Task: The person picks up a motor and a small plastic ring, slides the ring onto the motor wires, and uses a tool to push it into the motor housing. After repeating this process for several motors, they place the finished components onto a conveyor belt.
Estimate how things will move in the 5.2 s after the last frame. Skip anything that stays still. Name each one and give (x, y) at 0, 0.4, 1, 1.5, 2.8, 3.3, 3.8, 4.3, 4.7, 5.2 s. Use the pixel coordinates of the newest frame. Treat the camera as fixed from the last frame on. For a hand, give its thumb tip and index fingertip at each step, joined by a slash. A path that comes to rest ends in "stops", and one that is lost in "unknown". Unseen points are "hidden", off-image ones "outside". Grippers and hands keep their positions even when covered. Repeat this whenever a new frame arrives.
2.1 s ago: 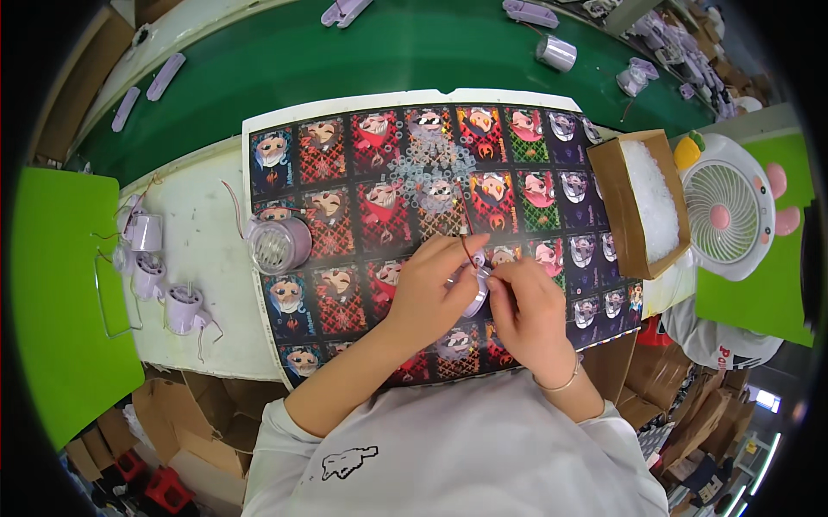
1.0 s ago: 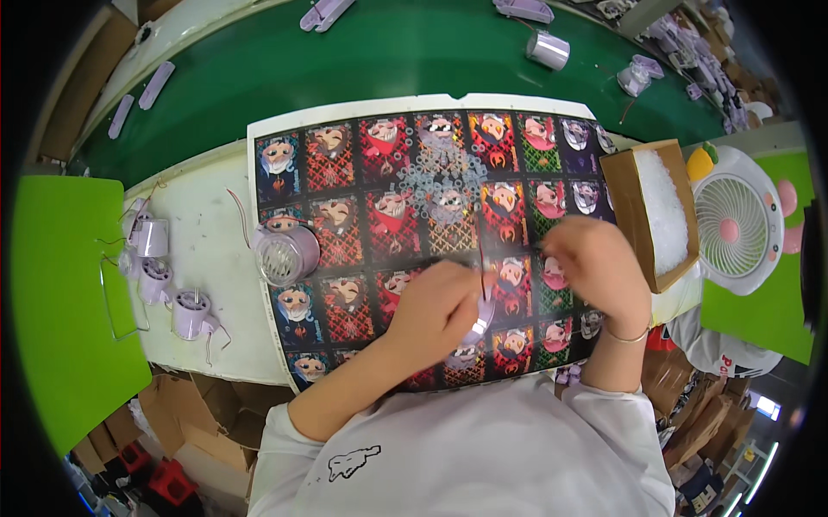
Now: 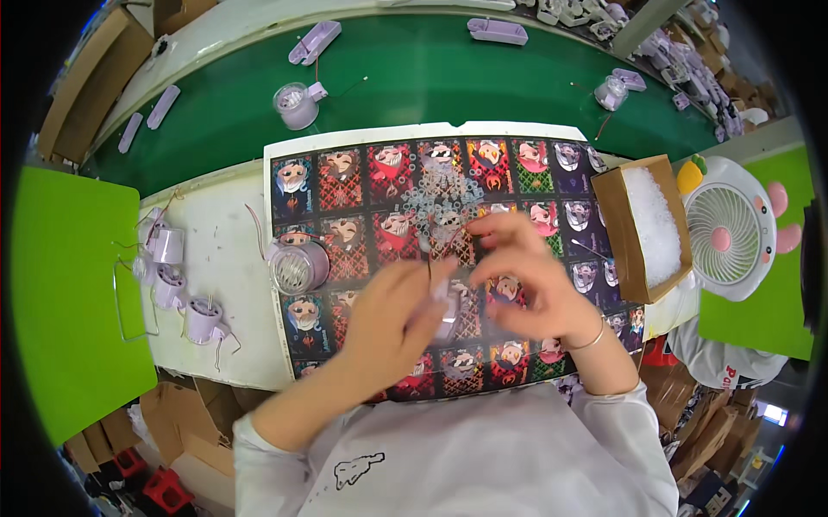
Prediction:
lilac motor housing with wires: (442, 310) (437, 304) (428, 294) (450, 305) (462, 311) (462, 317) (467, 317) (450, 310) (492, 304) hidden
thin metal tool with teal handle: (585, 251) (585, 251) (585, 251) (585, 251) hidden (464, 308) hidden hidden hidden (534, 203)
left hand: (444, 307)/(450, 259) (449, 334)/(461, 314) (481, 343)/(495, 318) (454, 315)/(460, 287) (448, 310)/(464, 268) (451, 307)/(463, 267) (448, 303)/(462, 269) (419, 346)/(424, 328) (505, 331)/(504, 302) (511, 321)/(517, 303)
right hand: (486, 293)/(484, 258) (478, 229)/(486, 225) (504, 347)/(507, 331) (527, 289)/(517, 295) (544, 289)/(546, 286) (475, 327)/(469, 307) (491, 315)/(477, 296) (524, 241)/(530, 227) (490, 222)/(491, 215) (533, 306)/(541, 295)

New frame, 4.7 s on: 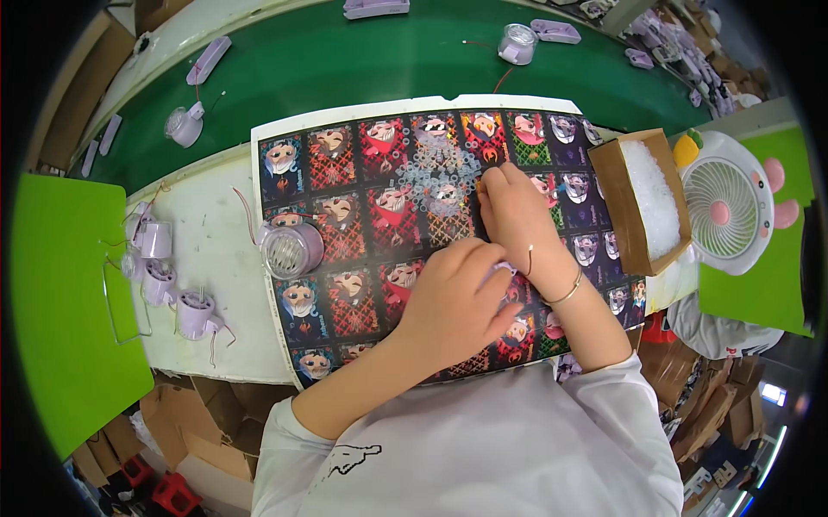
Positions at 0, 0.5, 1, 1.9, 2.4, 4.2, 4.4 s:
thin metal tool with teal handle: hidden (534, 172) (534, 172) (534, 172) (532, 194) (508, 247) (545, 234)
small translucent plastic ring: hidden (537, 280) (532, 296) hidden hidden hidden hidden
left hand: (509, 306)/(507, 275) (516, 294)/(521, 275) (511, 306)/(520, 281) (481, 281)/(493, 254) (483, 283)/(503, 257) (475, 270)/(491, 247) (483, 276)/(495, 250)
right hand: (487, 197)/(488, 190) (538, 277)/(546, 264) (531, 311)/(536, 295) (527, 254)/(516, 260) (545, 212)/(536, 195) (532, 268)/(525, 260) (553, 253)/(556, 239)

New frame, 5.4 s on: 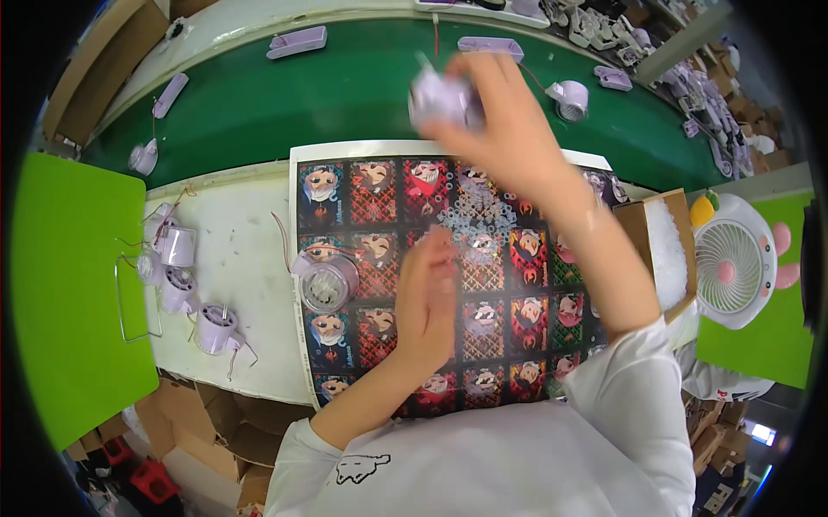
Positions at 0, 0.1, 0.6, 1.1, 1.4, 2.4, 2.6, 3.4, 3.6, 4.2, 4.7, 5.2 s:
lilac motor housing with wires: (442, 102) (450, 279) (486, 330) hidden hidden (487, 347) (494, 340) stops
thin metal tool with teal handle: hidden hidden hidden (558, 226) (558, 226) (558, 226) (551, 239) (524, 315) (513, 339) (517, 340) (520, 341) (519, 331)
left hand: (450, 280)/(446, 237) (448, 296)/(423, 237) (487, 363)/(498, 337) (510, 375)/(516, 359) (503, 370)/(524, 339) (488, 338)/(505, 310) (483, 338)/(507, 310) (480, 334)/(503, 304) (479, 335)/(501, 303) (479, 329)/(498, 300) stops
right hand: (436, 128)/(446, 67) (452, 290)/(463, 226) (522, 197)/(521, 189) (533, 381)/(537, 373) (537, 375)/(542, 363) (521, 328)/(505, 322) (558, 247)/(545, 238) (534, 327)/(537, 318) (510, 347)/(511, 340) (529, 342)/(525, 321) (510, 348)/(509, 332) (517, 337)/(516, 323)

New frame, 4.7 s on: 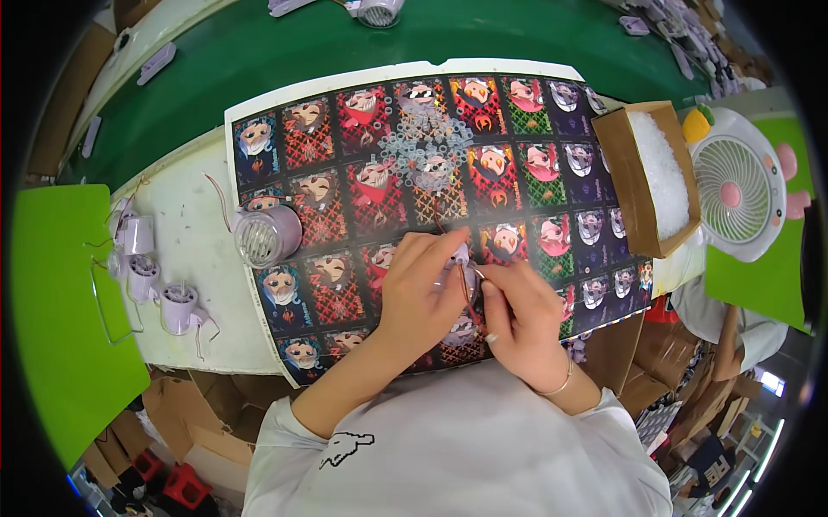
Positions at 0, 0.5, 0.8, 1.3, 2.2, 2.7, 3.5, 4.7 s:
lilac motor housing with wires: (459, 275) (463, 277) (464, 280) (444, 273) (468, 271) (478, 271) (468, 295) (470, 288)
thin metal tool with teal handle: (480, 273) (477, 260) (521, 236) (584, 199) (584, 199) (584, 199) hidden (543, 202)
left hand: (446, 267)/(463, 230) (452, 265)/(464, 232) (441, 264)/(458, 238) (407, 312)/(405, 287) (487, 306)/(498, 285) (475, 272)/(478, 248) (464, 272)/(485, 238) (457, 258)/(475, 237)
right hand: (484, 286)/(478, 267) (490, 272)/(484, 255) (506, 258)/(499, 247) (488, 224)/(483, 202) (521, 306)/(520, 288) (552, 232)/(545, 217) (579, 201)/(580, 189) (538, 237)/(537, 209)

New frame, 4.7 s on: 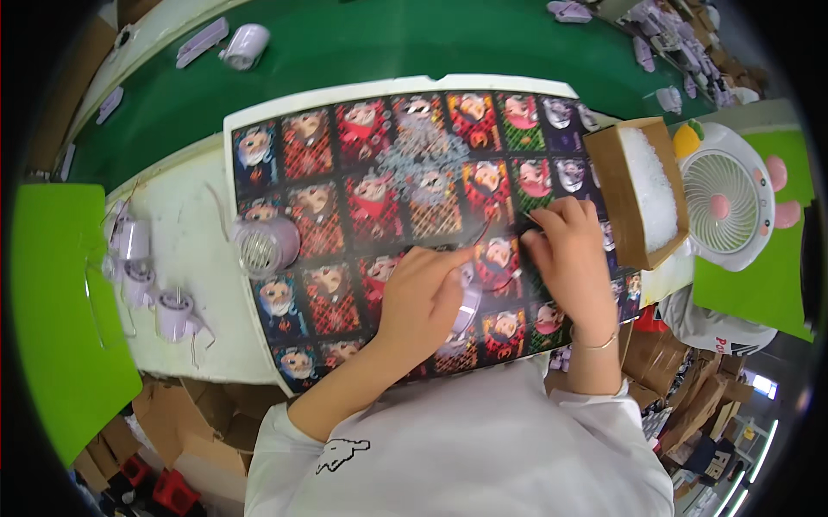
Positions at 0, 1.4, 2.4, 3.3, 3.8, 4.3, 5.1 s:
lilac motor housing with wires: (463, 304) (316, 60) stops
lilac motor housing with wires: (267, 246) (376, 284) hidden (450, 284) (442, 280) (446, 278) (429, 286)
thin metal tool with teal handle: (533, 220) (474, 136) (474, 136) (495, 141) (450, 276) hidden hidden
left hand: (449, 273)/(467, 253) (380, 294)/(382, 276) (461, 303)/(474, 276) (435, 280)/(457, 246) (433, 278)/(450, 242) (438, 275)/(445, 239) (417, 277)/(420, 239)
right hand: (527, 253)/(526, 225) (455, 207)/(461, 200) (500, 301)/(503, 293) (508, 174)/(499, 163) (467, 294)/(464, 281) (465, 279)/(460, 264) (535, 223)/(538, 209)

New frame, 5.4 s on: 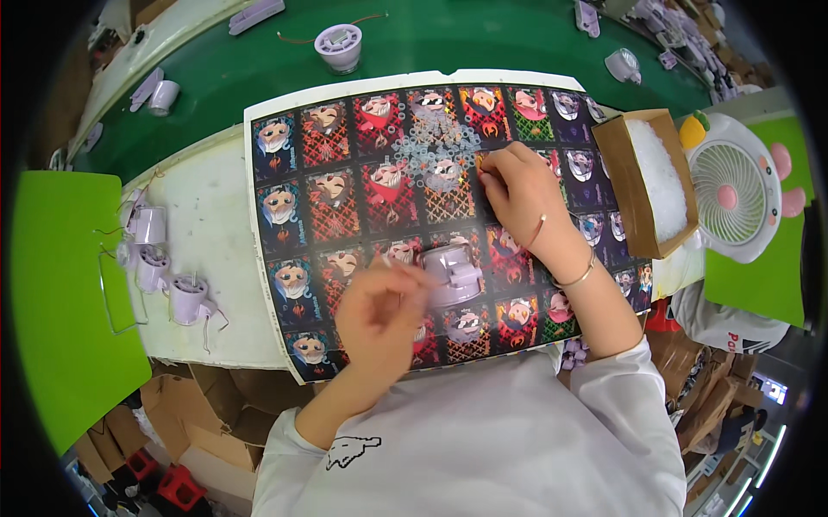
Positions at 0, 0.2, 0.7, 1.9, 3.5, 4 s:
thin metal tool with teal handle: (586, 213) (586, 213) (586, 213) (586, 213) (559, 168) (468, 261)
left hand: (421, 289)/(416, 279) (460, 299)/(471, 284) (463, 273)/(481, 260) (488, 286)/(485, 272) (445, 269)/(471, 228) (453, 268)/(464, 222)
right hand: (491, 178)/(490, 169) (480, 169)/(481, 162) (476, 168)/(476, 163) (510, 278)/(517, 245) (569, 173)/(565, 159) (477, 278)/(475, 265)

